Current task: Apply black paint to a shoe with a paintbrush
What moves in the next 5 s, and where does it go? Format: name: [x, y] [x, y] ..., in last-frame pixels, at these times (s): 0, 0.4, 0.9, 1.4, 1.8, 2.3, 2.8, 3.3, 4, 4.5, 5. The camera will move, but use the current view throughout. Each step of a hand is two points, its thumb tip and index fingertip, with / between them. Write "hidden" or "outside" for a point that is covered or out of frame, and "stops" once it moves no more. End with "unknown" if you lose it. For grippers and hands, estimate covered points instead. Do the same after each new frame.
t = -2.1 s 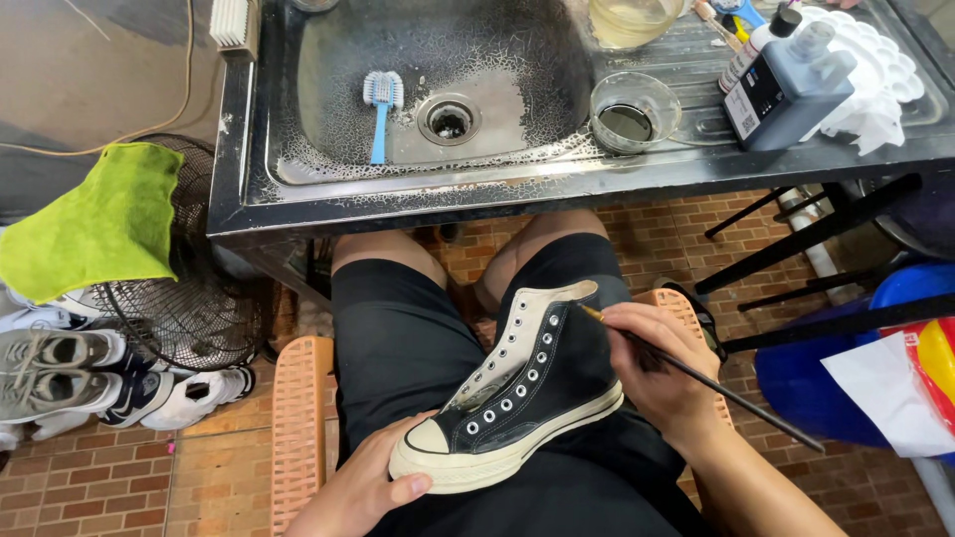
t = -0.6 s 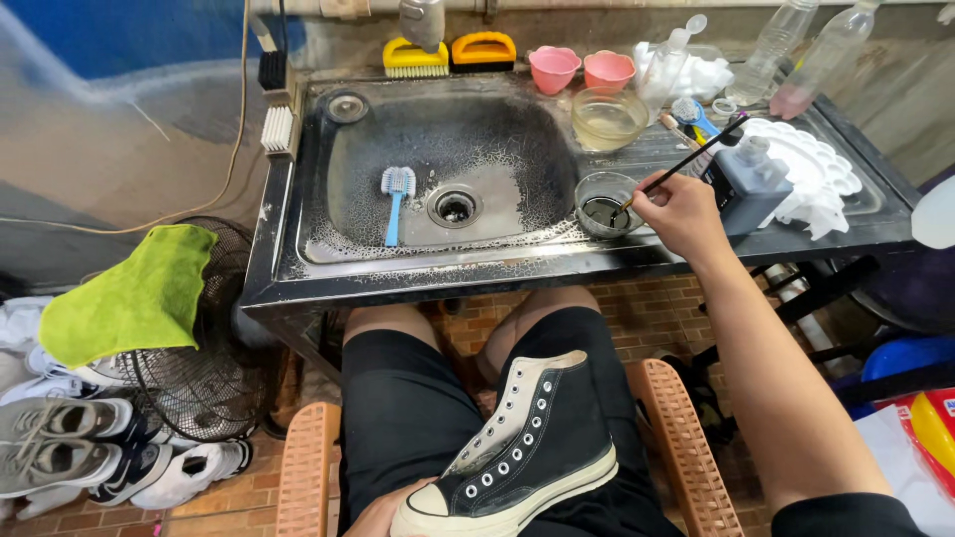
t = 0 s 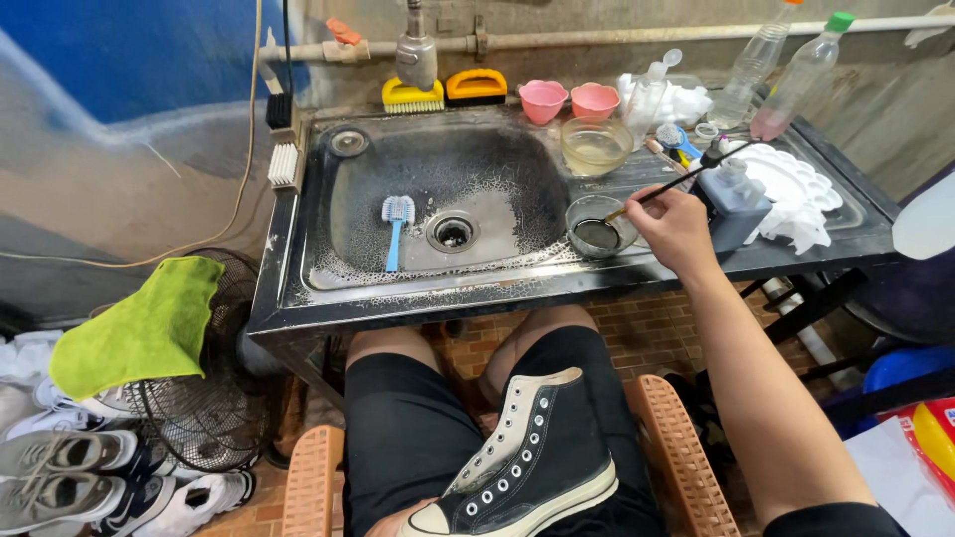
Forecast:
long black paintbrush: [676, 180] [731, 387] [682, 422] [675, 422] [677, 421] [674, 419] [678, 417] [672, 415] [664, 417] stops
left hand: [443, 510]/[392, 529] outside/[466, 499] outside/[470, 492] outside/[470, 489] outside/[469, 489] outside/[469, 490] outside/[468, 489] outside/[471, 492] outside/[471, 496] outside/[474, 493] outside/[474, 496]
right hand: [630, 210]/[630, 204] [637, 363]/[629, 358] [597, 397]/[595, 394] [593, 403]/[588, 399] [593, 402]/[589, 400] [595, 400]/[590, 401] [596, 399]/[593, 400] [592, 400]/[586, 398] stops

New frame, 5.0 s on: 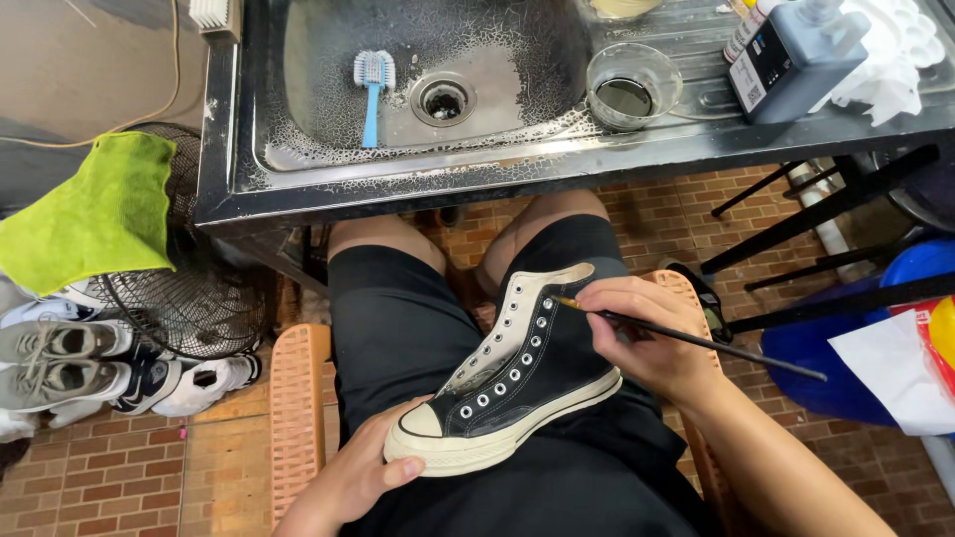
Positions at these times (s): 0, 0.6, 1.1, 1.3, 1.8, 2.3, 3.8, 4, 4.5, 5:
right hand: [591, 306]/[584, 309] [591, 304]/[584, 303] [591, 305]/[582, 308] [590, 303]/[582, 306] [581, 315]/[574, 314] [580, 316]/[572, 313] [575, 315]/[574, 312] [573, 320]/[571, 314] stops

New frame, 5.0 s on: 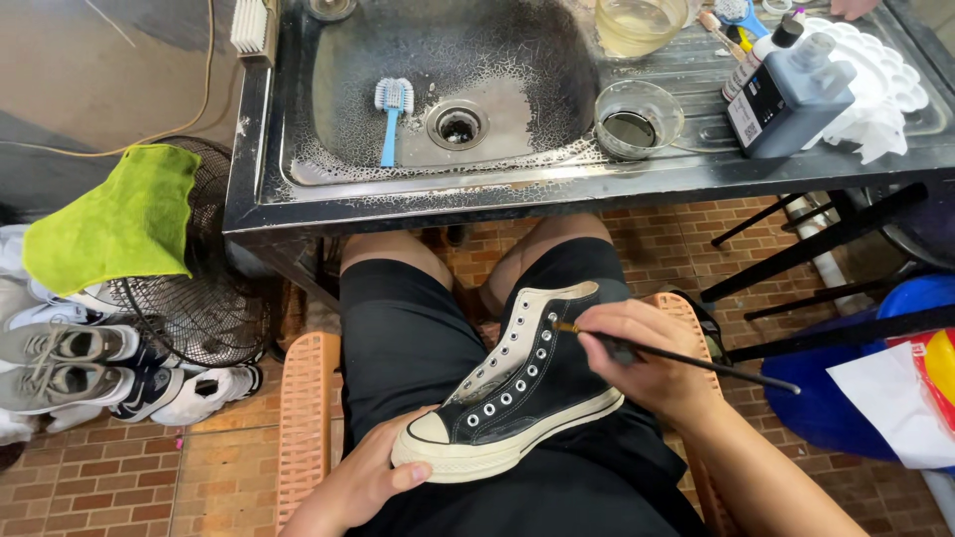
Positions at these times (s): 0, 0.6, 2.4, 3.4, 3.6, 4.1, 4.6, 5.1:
long black paintbrush: [677, 357] [682, 348] [762, 73] [686, 371] [683, 369] [697, 359] [687, 358] [672, 367]
left hand: [436, 463]/[467, 420] [436, 466]/[465, 416] [438, 444]/[452, 407] [435, 461]/[463, 417] stops
right hand: [578, 334]/[579, 327] [585, 324]/[587, 320] [690, 101]/[683, 99] [587, 338]/[584, 334] [585, 339]/[582, 336] [599, 330]/[598, 330] [593, 327]/[590, 330] [580, 336]/[575, 335]

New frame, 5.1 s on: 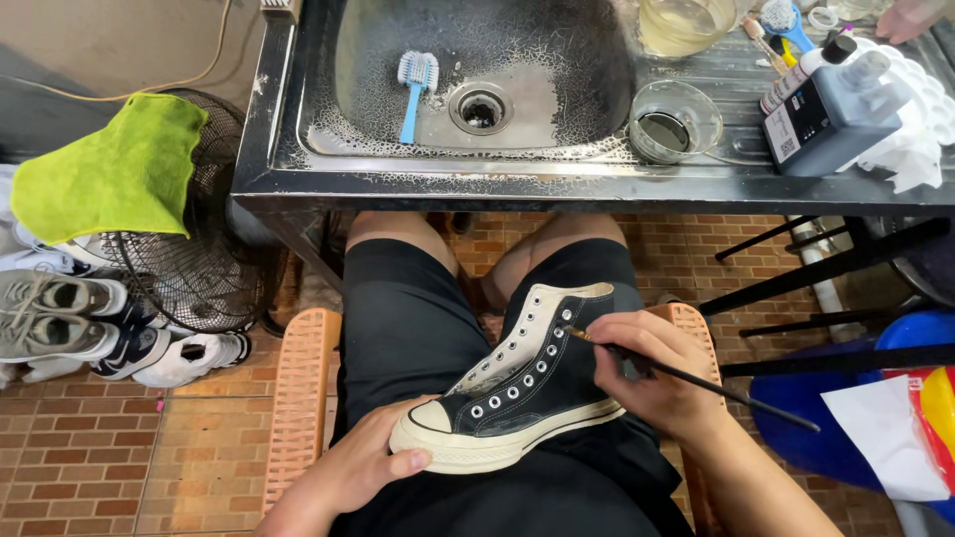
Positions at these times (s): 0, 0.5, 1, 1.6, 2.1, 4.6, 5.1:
long black paintbrush: [692, 379] [690, 372] [690, 369] [788, 169] [761, 92] hidden hidden
right hand: [598, 339]/[594, 336] [604, 337]/[597, 337] [606, 336]/[598, 340] [770, 164]/[765, 160] [704, 115]/[697, 108] unknown

